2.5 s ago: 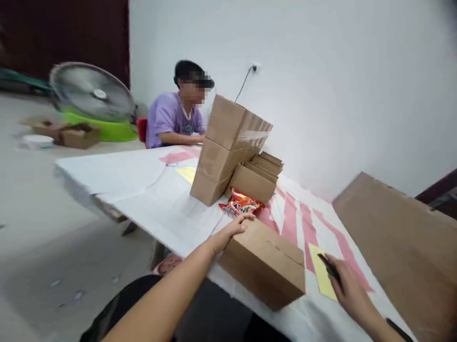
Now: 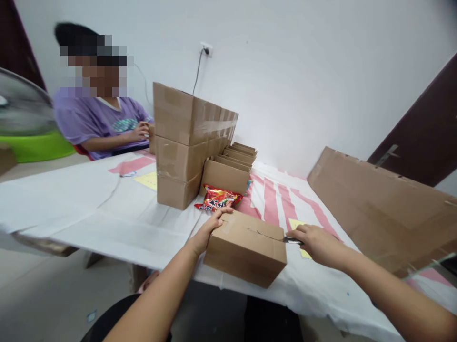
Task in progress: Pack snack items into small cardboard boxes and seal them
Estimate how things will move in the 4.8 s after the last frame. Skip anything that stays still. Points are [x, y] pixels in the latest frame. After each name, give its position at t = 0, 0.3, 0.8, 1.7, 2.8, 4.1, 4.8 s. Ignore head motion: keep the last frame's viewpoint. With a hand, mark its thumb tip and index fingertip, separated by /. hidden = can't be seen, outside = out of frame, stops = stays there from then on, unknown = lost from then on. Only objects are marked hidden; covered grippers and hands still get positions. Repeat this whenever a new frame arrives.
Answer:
green utility knife: [294, 240] [298, 252] [304, 271] stops
right hand: [304, 244]/[287, 237] [296, 269]/[280, 263] [246, 225]/[237, 225] [273, 224]/[271, 226] [231, 221]/[225, 224] [324, 303]/[322, 300] [328, 318]/[323, 313]

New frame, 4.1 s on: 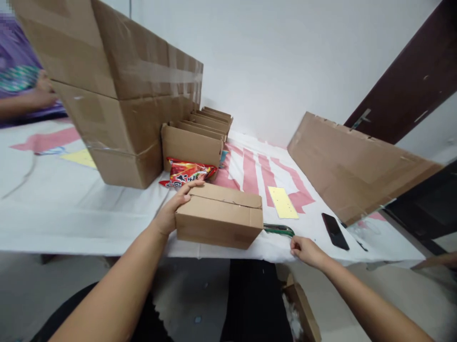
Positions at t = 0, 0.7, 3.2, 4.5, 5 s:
small cardboard box: [218, 216] [218, 215] [233, 222] [252, 219] [255, 217]
green and white drink carton: hidden hidden hidden [236, 233] [236, 217]
left hand: [190, 196]/[203, 183] [192, 195]/[203, 184] [200, 242]/[213, 234] [212, 241]/[206, 245] [219, 245]/[216, 247]
right hand: [296, 252]/[294, 250] [298, 263]/[294, 260] [302, 235]/[299, 233] [283, 233]/[269, 225] unknown

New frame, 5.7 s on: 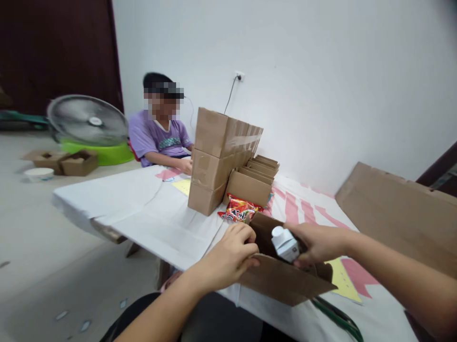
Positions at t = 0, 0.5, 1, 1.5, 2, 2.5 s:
small cardboard box: [287, 266] [263, 240] [262, 239] [262, 239] [259, 239] [234, 218]
green and white drink carton: [287, 245] [304, 193] [266, 177] [292, 180] [285, 286] [242, 255]
left hand: [255, 257]/[253, 260] [252, 214]/[253, 199] [272, 181]/[266, 172] [268, 169]/[261, 163] [233, 262]/[228, 221] [223, 229]/[214, 212]
right hand: [298, 265]/[285, 244] [301, 205]/[296, 185] [270, 186]/[272, 175] [292, 191]/[295, 181] [293, 309]/[287, 283] [243, 270]/[249, 250]

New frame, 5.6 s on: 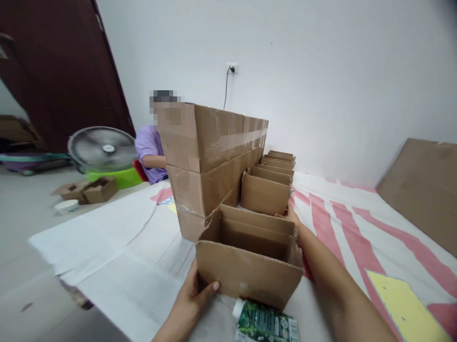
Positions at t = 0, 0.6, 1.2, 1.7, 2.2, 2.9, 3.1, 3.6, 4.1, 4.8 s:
small cardboard box: [248, 258] [243, 274] [221, 303] [241, 273] [254, 231] [255, 228] [252, 232] [244, 234] stops
green and white drink carton: [266, 323] [266, 323] [266, 323] [266, 323] [266, 323] [266, 323] [266, 323] [270, 324] [269, 319] [267, 247]
left hand: [217, 281]/[209, 250] [218, 282]/[211, 247] [219, 282]/[212, 247] [221, 281]/[212, 248] [220, 281]/[220, 256] [223, 282]/[224, 260] [223, 282]/[225, 262] [235, 329]/[239, 292] [230, 338]/[249, 294] [250, 280]/[242, 244]

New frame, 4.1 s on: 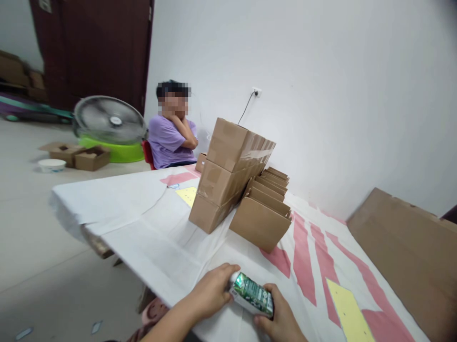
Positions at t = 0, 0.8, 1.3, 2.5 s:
green and white drink carton: [251, 294] [259, 240] [248, 244] [248, 244]
left hand: [225, 296]/[243, 270] [246, 259]/[242, 234] [237, 264]/[235, 246] [238, 267]/[242, 260]
right hand: [261, 321]/[260, 291] [264, 253]/[268, 238] [255, 256]/[260, 242] [253, 257]/[261, 251]

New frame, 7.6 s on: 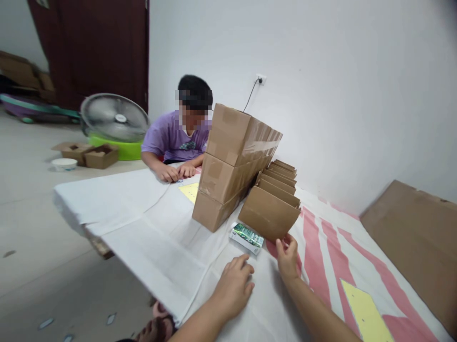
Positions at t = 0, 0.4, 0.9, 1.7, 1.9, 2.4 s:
green and white drink carton: [247, 237] [243, 236] [252, 230] [255, 230] stops
left hand: [248, 286]/[254, 275] [251, 287]/[255, 278] [251, 289]/[255, 283] [256, 293]/[260, 274] stops

